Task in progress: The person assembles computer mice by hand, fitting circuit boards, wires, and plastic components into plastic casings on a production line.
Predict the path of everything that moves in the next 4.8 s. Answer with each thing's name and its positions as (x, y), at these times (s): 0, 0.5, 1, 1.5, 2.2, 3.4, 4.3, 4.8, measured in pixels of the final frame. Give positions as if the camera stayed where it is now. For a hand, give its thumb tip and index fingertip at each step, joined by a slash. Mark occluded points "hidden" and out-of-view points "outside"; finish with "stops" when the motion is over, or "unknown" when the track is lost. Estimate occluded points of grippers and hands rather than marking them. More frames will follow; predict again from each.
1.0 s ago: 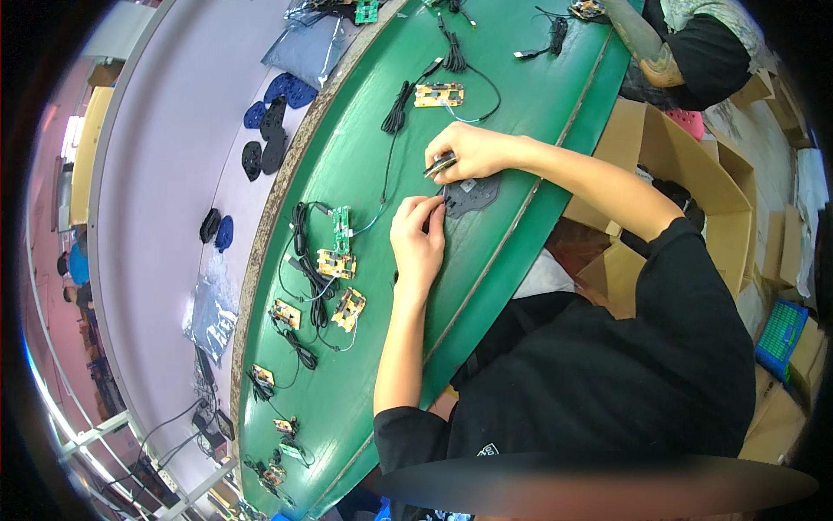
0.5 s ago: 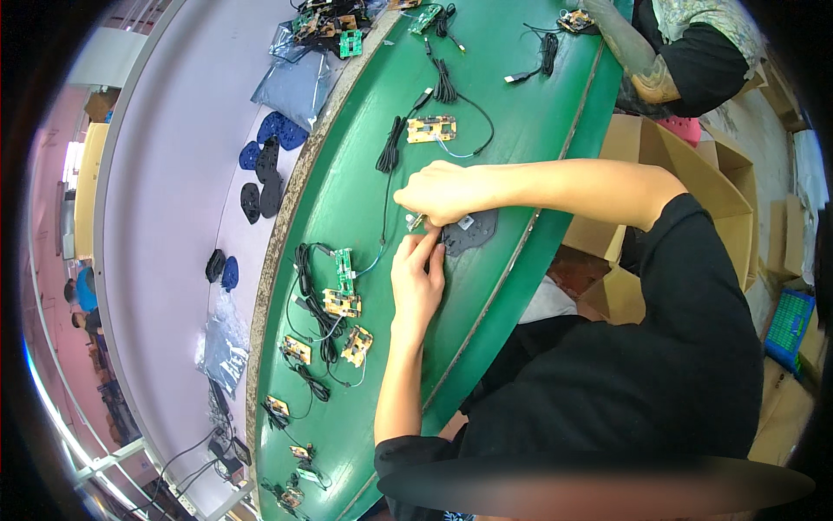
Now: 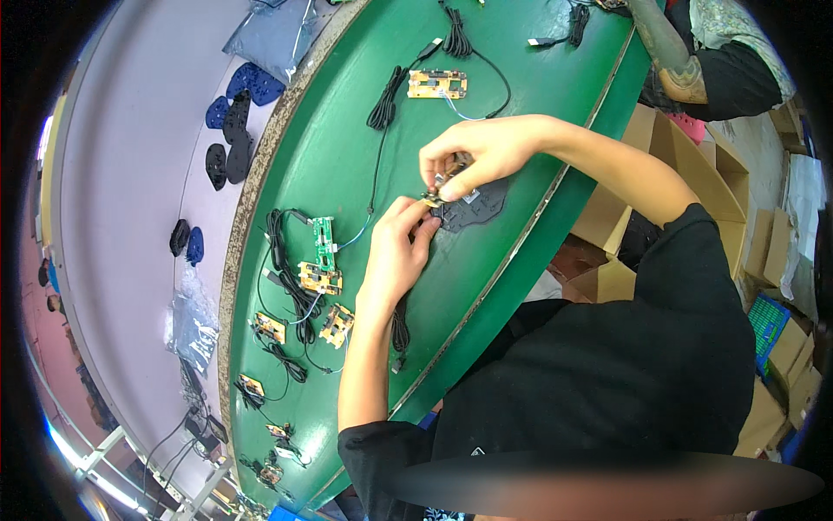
tan circuit board with black USB cable: (444, 186) (448, 208) (463, 197) (469, 200) (460, 214) (501, 188) stops
black plastic mouse base: (471, 204) (459, 213) (477, 205) (484, 204) (474, 212) (506, 205) stops
black plastic mouse base: hidden hidden hidden hidden hidden (380, 380) (391, 378) (399, 376)
left hand: (435, 221)/(430, 209) (437, 224)/(438, 197) (463, 225)/(446, 198) (468, 228)/(450, 198) (416, 322)/(392, 299) (392, 388)/(378, 378) (426, 374)/(412, 359) (388, 371)/(373, 366)
right hand: (448, 203)/(437, 186) (473, 224)/(464, 208) (489, 193)/(468, 171) (485, 193)/(476, 176) (476, 232)/(458, 192) (220, 315)/(214, 309) (227, 338)/(225, 329) (224, 305)/(220, 301)

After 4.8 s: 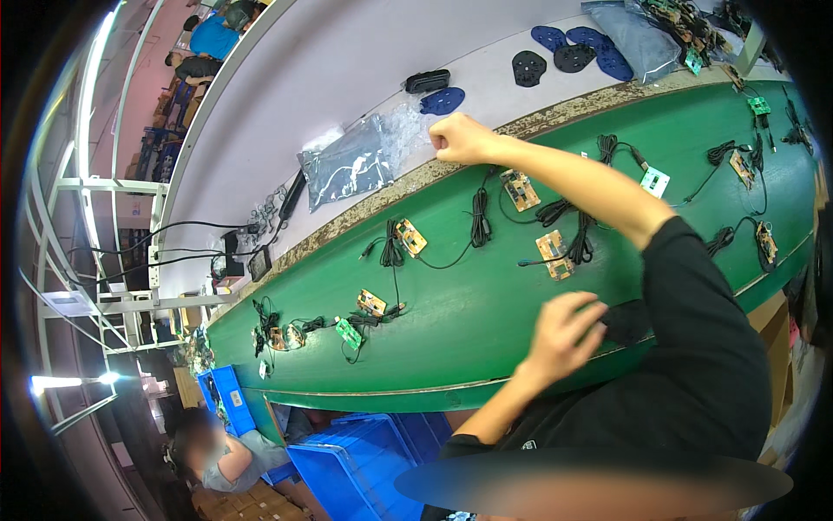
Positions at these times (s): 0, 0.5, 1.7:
black plastic mouse base: (625, 323) (625, 323) (631, 294)
left hand: (589, 318)/(589, 303) (395, 171)/(392, 167) (603, 308)/(611, 271)
right hand: (445, 152)/(443, 146) (661, 300)/(656, 298) (657, 297)/(660, 292)

